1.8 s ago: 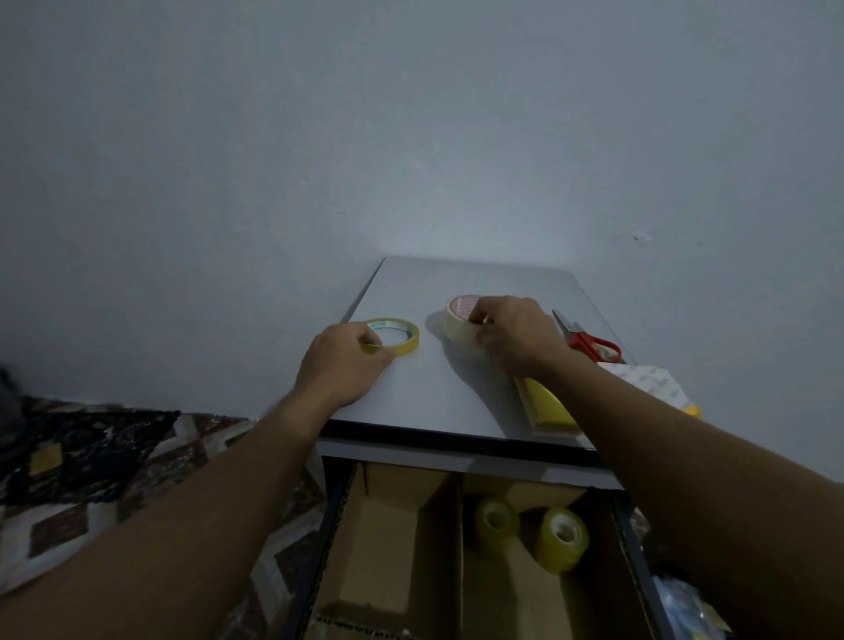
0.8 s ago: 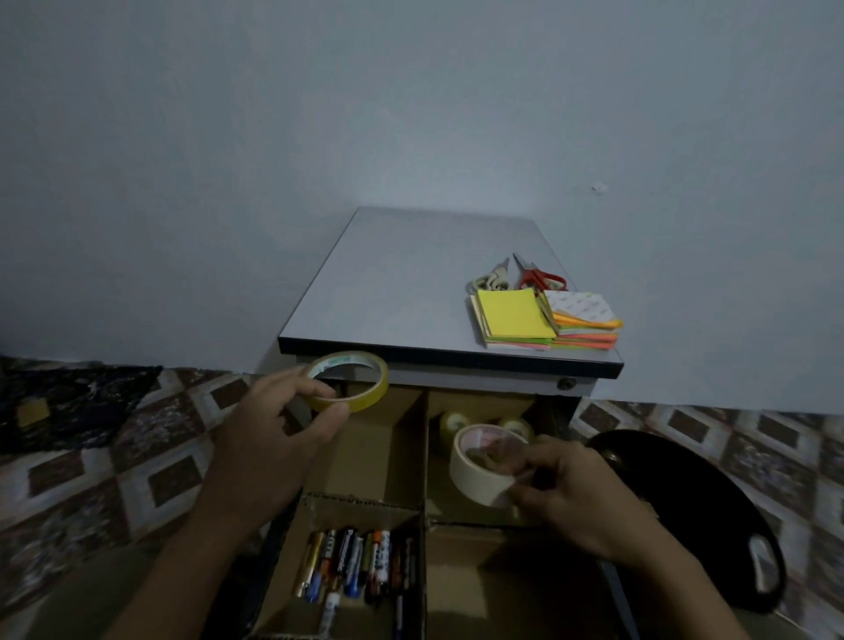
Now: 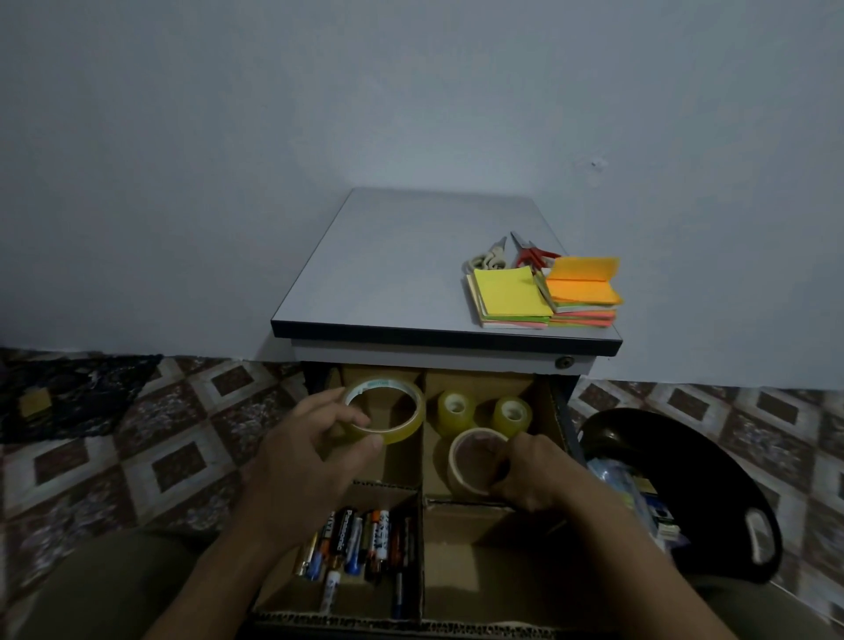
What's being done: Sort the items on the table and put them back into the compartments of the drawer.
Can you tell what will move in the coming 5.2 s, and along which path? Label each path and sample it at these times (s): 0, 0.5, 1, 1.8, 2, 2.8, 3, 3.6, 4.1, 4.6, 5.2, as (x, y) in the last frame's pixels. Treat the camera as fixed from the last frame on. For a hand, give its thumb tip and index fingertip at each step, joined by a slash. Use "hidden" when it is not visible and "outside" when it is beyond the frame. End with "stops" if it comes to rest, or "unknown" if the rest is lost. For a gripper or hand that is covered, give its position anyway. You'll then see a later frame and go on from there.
thin yellow tape roll: (382, 410) (473, 428) (485, 457) stops
small white-handled scissors: (492, 255) (492, 255) (492, 255) (492, 255) (492, 255) (492, 255) (499, 249) (491, 252) (446, 214) (373, 353) (384, 450)
red-handled scissors: (530, 253) (530, 253) (530, 253) (530, 253) (530, 253) (530, 253) (529, 250) (523, 251) (527, 203) (485, 255) (479, 305)
left hand: (376, 443)/(374, 429) (478, 453)/(468, 436) (491, 478)/(482, 461) (483, 450)/(474, 432) (460, 424)/(462, 413) (507, 243)/(494, 226) (506, 264)/(493, 241) (488, 250)/(480, 248) (446, 221)/(442, 213) (362, 364)/(365, 351) (365, 450)/(362, 452)
right hand: (494, 483)/(499, 474) (558, 404)/(547, 407) (576, 406)/(563, 407) (570, 421)/(558, 427) (561, 418)/(548, 423) (557, 232)/(552, 227) (529, 258)/(538, 245) (523, 263)/(539, 254) (527, 205)/(535, 193) (510, 272)/(495, 250) (505, 325)/(492, 305)

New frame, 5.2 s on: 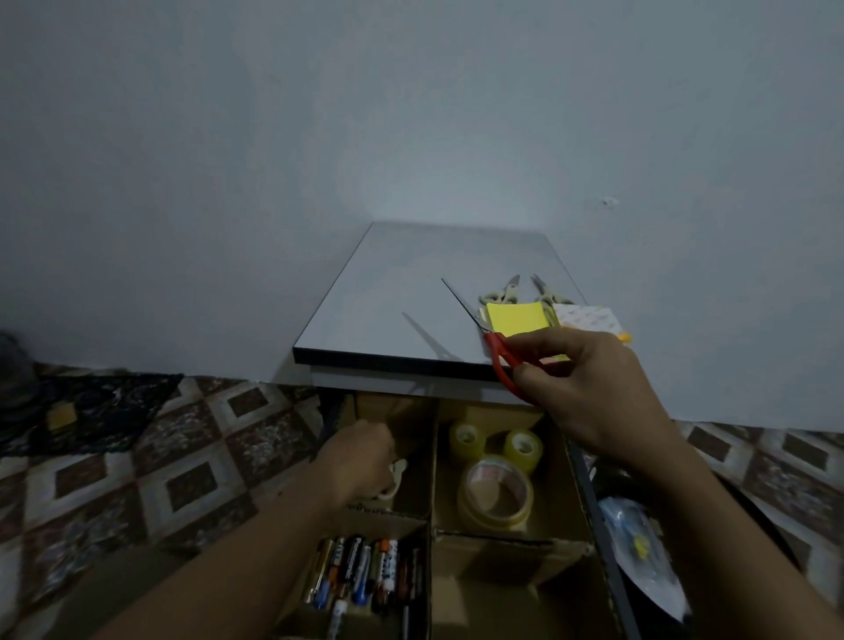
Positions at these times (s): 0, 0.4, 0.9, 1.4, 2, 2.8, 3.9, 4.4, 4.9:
small white-handled scissors: (394, 478) (387, 495) (372, 488) (372, 488) (372, 488) (372, 488) (372, 488) (372, 488) hidden
red-handled scissors: (491, 339) (484, 368) (402, 463) (385, 468) (392, 489) stops
small white-handled scissors: (502, 293) (502, 293) (502, 293) (502, 293) (502, 293) (502, 293) (438, 250) (369, 416) (389, 480)
small white-handled scissors: (547, 293) (547, 293) (547, 293) (547, 293) (547, 293) (547, 293) (538, 246) (473, 335) (471, 383)
left hand: (376, 477)/(373, 479) (402, 456)/(398, 453) (322, 435)/(344, 428) (324, 438)/(340, 427) (343, 406)/(354, 401) (501, 281)/(495, 267) (428, 259)/(438, 248) (358, 434)/(373, 408) (380, 476)/(392, 462)
right hand: (515, 360)/(503, 340) (504, 389)/(493, 363) (404, 467)/(405, 447) (381, 468)/(392, 463) (425, 417)/(415, 404) (562, 289)/(554, 281) (535, 254)/(537, 241) (483, 357)/(470, 326) (482, 410)/(468, 371)

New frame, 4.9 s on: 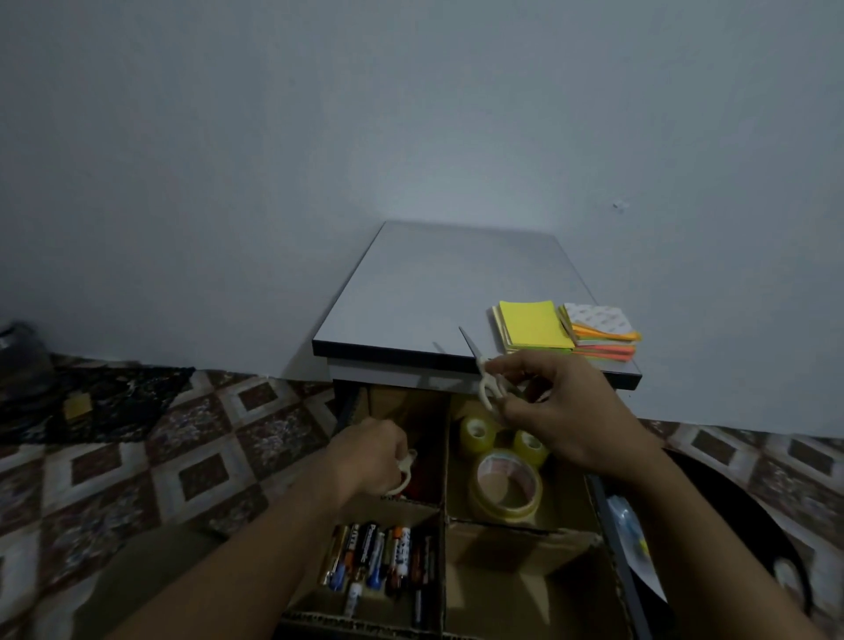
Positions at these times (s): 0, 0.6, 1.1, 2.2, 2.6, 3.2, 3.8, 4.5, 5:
small white-handled scissors: (402, 470) (382, 466) (382, 466) (382, 466) (382, 466) hidden hidden hidden hidden
small white-handled scissors: (487, 376) (430, 436) (395, 456) stops
yellow-topped sticky note stack: (533, 327) (533, 327) (533, 327) (533, 327) (533, 327) (538, 326) (542, 350) (532, 364) (524, 389)
white-topped orange sticky note stack: (601, 330) (601, 330) (601, 330) (601, 330) (601, 330) (594, 329) (604, 352) (601, 371) (600, 402)
left hand: (393, 467)/(405, 453) (336, 425)/(353, 406) (331, 436)/(348, 408) (344, 416)/(354, 390) (422, 337)/(428, 323) (523, 325)/(504, 300) (526, 348)/(510, 323) (506, 363)/(511, 346) (497, 399)/(509, 365)
right hand: (497, 401)/(483, 364) (435, 451)/(425, 411) (394, 468)/(396, 452) (428, 442)/(420, 418) (529, 355)/(522, 342) (600, 319)/(607, 311) (612, 343)/(619, 332) (599, 369)/(615, 338) (609, 406)/(599, 376)

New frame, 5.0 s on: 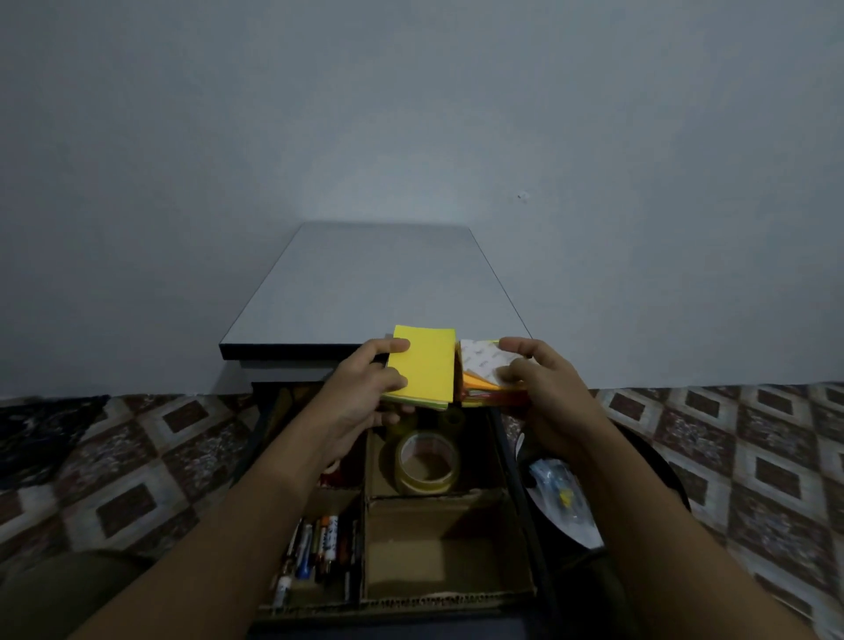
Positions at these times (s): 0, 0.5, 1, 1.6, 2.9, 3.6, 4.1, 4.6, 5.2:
yellow-topped sticky note stack: (422, 366) (447, 523) (452, 571) (460, 572) (431, 592) stops
white-topped orange sticky note stack: (492, 369) (514, 390) (505, 401) (508, 414) (459, 504) (469, 531) (471, 560) (473, 568) (446, 578)
left hand: (404, 379)/(413, 347) (409, 511)/(448, 484) (418, 546)/(480, 552) (417, 550)/(465, 521) (418, 502)/(427, 451) (439, 531)/(448, 473) (442, 565)/(453, 509) (462, 545)/(433, 481) (457, 531)/(440, 533)
right hand: (502, 373)/(493, 348) (525, 391)/(518, 364) (515, 397)/(509, 372) (518, 408)/(508, 383) (481, 493)/(450, 467) (497, 506)/(479, 485) (478, 470)/(465, 459) (495, 446)/(485, 442) (483, 454)/(475, 449)

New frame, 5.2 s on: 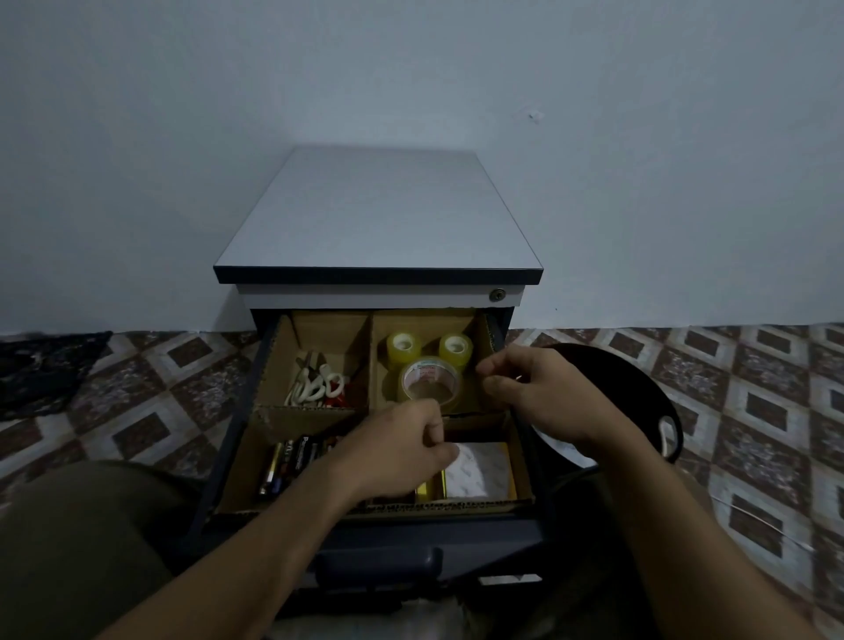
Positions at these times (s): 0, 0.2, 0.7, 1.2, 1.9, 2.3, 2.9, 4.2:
drawer with cardboard compartments: (371, 416) (371, 416) (367, 425) (369, 414) (380, 344) (385, 339) (381, 340) (378, 324)
left hand: (459, 445)/(442, 447) (420, 417)/(416, 401) (350, 450)/(325, 384) (351, 440)/(332, 372) (365, 321)/(331, 261) (367, 315)/(342, 254) (343, 348)/(300, 233) (315, 258)/(310, 228)
right hand: (486, 375)/(478, 370) (481, 377)/(472, 359) (429, 454)/(447, 400) (426, 440)/(444, 387) (418, 323)/(448, 268) (408, 319)/(434, 260) (423, 347)/(443, 249) (426, 266)/(428, 255)

